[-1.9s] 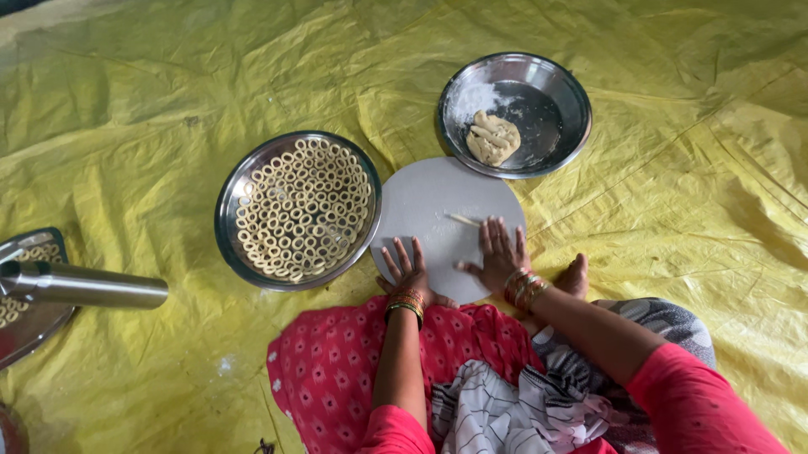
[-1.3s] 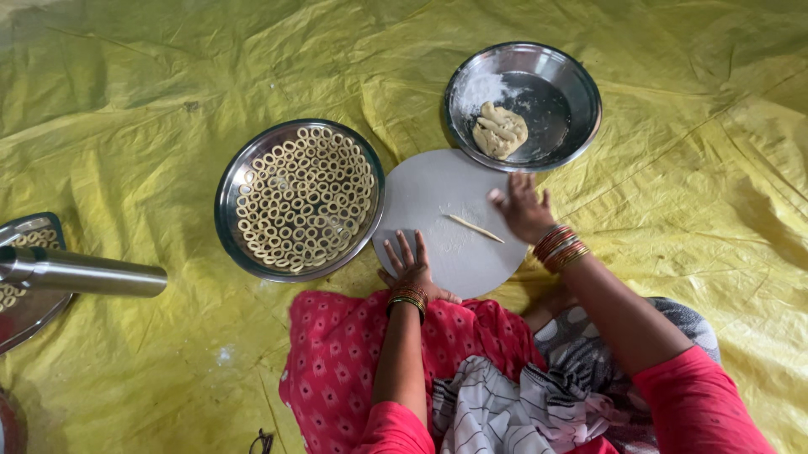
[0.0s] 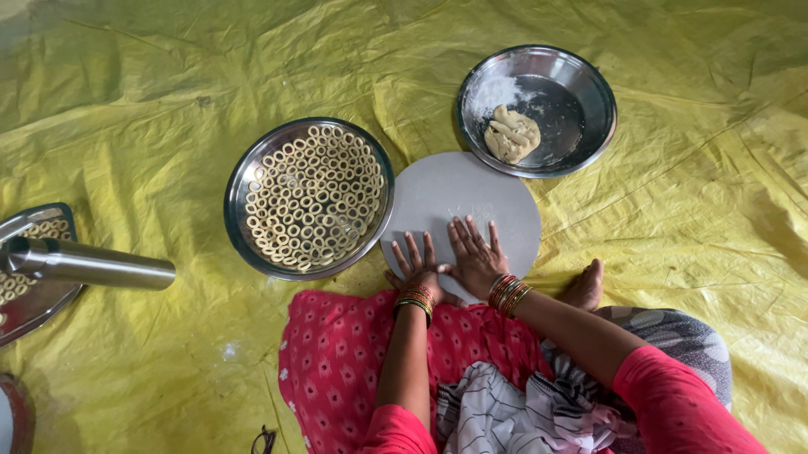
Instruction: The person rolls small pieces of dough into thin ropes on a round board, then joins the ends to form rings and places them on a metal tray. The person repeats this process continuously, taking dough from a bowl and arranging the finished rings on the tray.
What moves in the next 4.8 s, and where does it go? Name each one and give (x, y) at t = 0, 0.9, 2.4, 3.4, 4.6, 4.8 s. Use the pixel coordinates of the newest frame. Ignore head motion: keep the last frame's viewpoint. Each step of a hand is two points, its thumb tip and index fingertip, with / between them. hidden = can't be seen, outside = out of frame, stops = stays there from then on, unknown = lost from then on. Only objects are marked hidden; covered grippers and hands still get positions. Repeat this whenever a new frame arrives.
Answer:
small dough strip shaped into a ring: hidden (483, 229) (475, 255) (485, 239) (477, 248) (478, 250)
left hand: (466, 307)/(432, 234) (465, 312)/(421, 233) (474, 265)/(470, 247) (468, 251)/(469, 235) (474, 251)/(481, 229) (473, 252)/(478, 233)
right hand: (439, 261)/(454, 216) (466, 268)/(496, 224) (493, 252)/(488, 245) (520, 244)/(507, 233) (493, 254)/(484, 260) (496, 255)/(485, 257)

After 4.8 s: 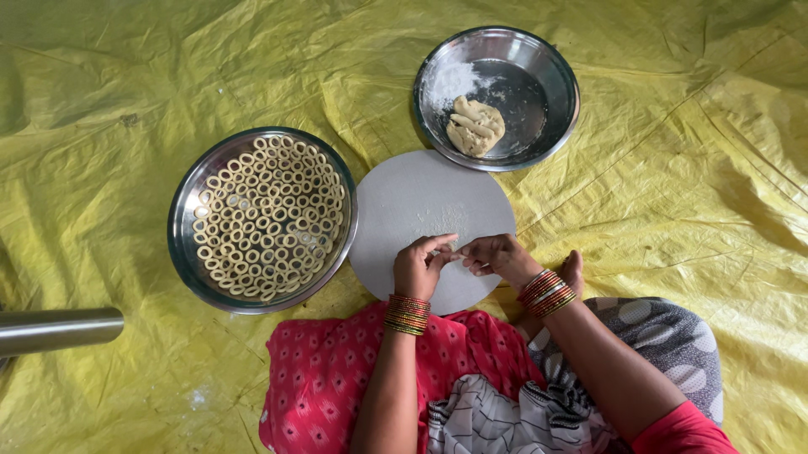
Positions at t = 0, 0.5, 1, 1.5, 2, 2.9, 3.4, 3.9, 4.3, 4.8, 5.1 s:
small dough strip shaped into a ring: (454, 251) (440, 241) (446, 242) (449, 247) (449, 244) (337, 208) (336, 197) hidden hidden hidden hidden
left hand: (449, 253)/(453, 232) (443, 247)/(438, 230) (446, 247)/(442, 234) (441, 243)/(441, 230) (432, 235)/(434, 228) (441, 258)/(409, 229) (446, 244)/(420, 218) (439, 254)/(412, 221) (413, 240)/(409, 212) (418, 246)/(419, 228) (418, 245)/(419, 233)
right hand: (472, 252)/(462, 255) (472, 247)/(464, 237) (467, 246)/(453, 233) (461, 243)/(450, 241) (465, 239)/(455, 236) (345, 202)/(344, 197) (337, 196)/(336, 196) (349, 187)/(348, 188) (430, 190)/(428, 187) (486, 145)/(489, 125) (477, 138)/(482, 127)

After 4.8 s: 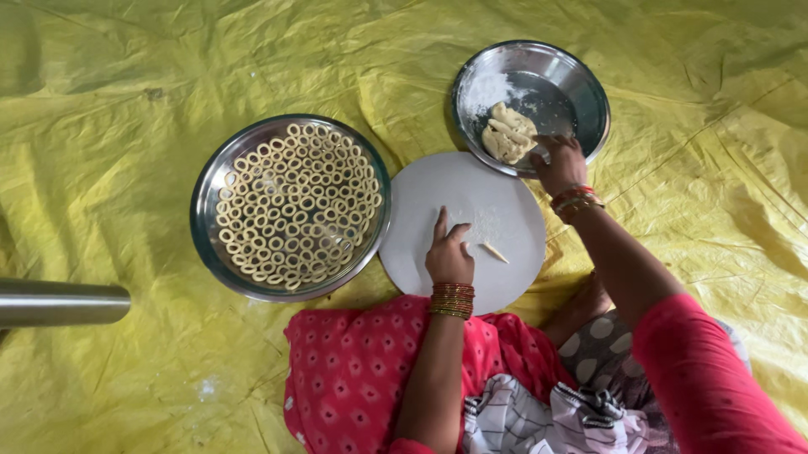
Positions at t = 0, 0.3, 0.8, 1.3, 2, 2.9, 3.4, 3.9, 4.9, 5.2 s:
long pale dough rope: (510, 132) (513, 134) (539, 170) (502, 239) hidden (482, 237) (496, 261) (476, 241) (463, 243) (463, 243)
left hand: (464, 246)/(468, 227) (464, 245)/(468, 233) (455, 243)/(463, 225) (452, 239)/(448, 212) (431, 219)/(423, 212) (428, 219)/(419, 209) (489, 232)/(492, 227) (474, 230)/(475, 228) (451, 213)/(440, 204) (441, 211)/(428, 201)
right hand: (532, 156)/(536, 137) (522, 148)/(527, 138) (530, 167)/(531, 161) (515, 244)/(519, 229) (505, 186)/(553, 167) (467, 243)/(491, 217) (496, 269)/(501, 255) (504, 262)/(506, 252) (540, 130)/(544, 110) (493, 155)/(516, 120)

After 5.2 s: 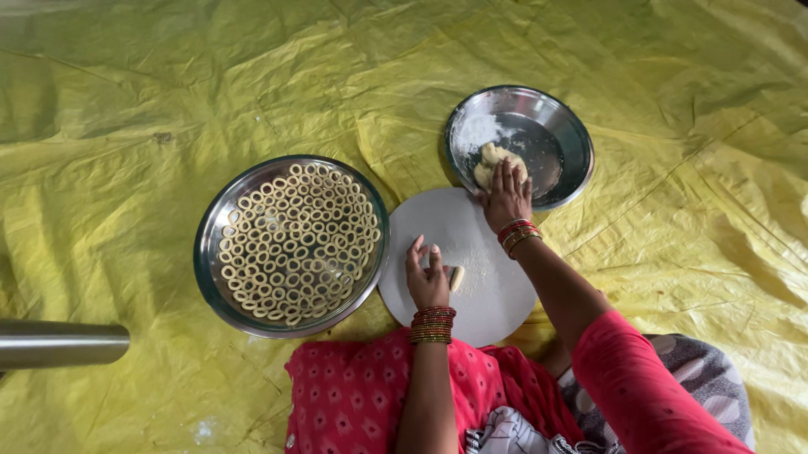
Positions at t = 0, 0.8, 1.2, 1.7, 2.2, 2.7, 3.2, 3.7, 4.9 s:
long pale dough rope: (456, 279) hidden hidden hidden hidden hidden (460, 248) (487, 263) (477, 280)
left hand: (435, 247)/(421, 237) (414, 249)/(410, 243) (411, 252)/(405, 244) (413, 252)/(408, 243) (409, 254)/(407, 245) (403, 254)/(403, 247) (405, 254)/(405, 246) (407, 254)/(408, 246) (396, 254)/(399, 245)
right hand: (483, 194)/(503, 162) (470, 324)/(469, 278) (440, 212)/(477, 174) (439, 257)/(460, 211) (456, 340)/(461, 288) (444, 282)/(465, 235) (432, 218)/(460, 177) (440, 278)/(447, 234) (427, 318)/(430, 273)

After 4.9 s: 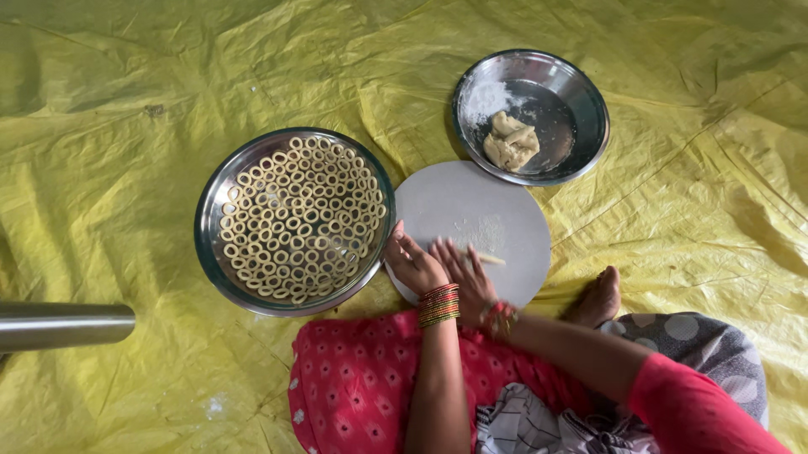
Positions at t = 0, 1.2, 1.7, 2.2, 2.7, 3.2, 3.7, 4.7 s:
long pale dough rope: (482, 257) (455, 260) (467, 247) (480, 218) (470, 261) (483, 244) (484, 240) (493, 243)
left hand: (397, 234)/(401, 224) (391, 237)/(398, 227) (390, 237)/(399, 226) (388, 247)/(397, 233) (338, 332)/(324, 303) (403, 270)/(398, 261) (396, 266)/(396, 256) (397, 264)/(396, 260)
right hand: (431, 297)/(433, 251) (466, 298)/(472, 258) (458, 271)/(491, 231) (479, 223)/(517, 192) (472, 279)/(485, 247) (414, 223)/(446, 187) (410, 216)/(445, 180) (450, 236)/(483, 197)

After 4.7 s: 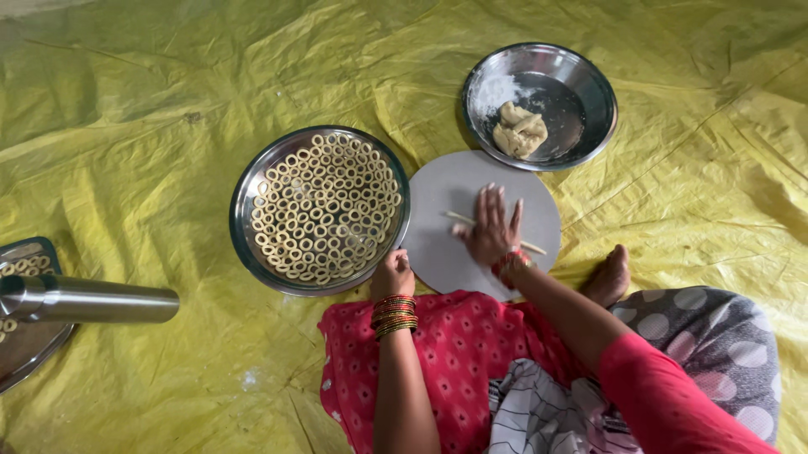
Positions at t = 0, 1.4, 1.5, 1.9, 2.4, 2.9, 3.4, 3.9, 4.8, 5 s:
long pale dough rope: (495, 232) (496, 235) (491, 254) (511, 206) (514, 193) (495, 235) (485, 236) (485, 231) (496, 205) (482, 229)
right hand: (453, 227)/(484, 188) (471, 235)/(505, 202) (459, 282)/(487, 235) (519, 162)/(554, 143) (524, 186)/(553, 157) (483, 268)/(507, 225) (468, 276)/(496, 236) (470, 267)/(498, 231) (467, 207)/(507, 180) (442, 264)/(471, 220)

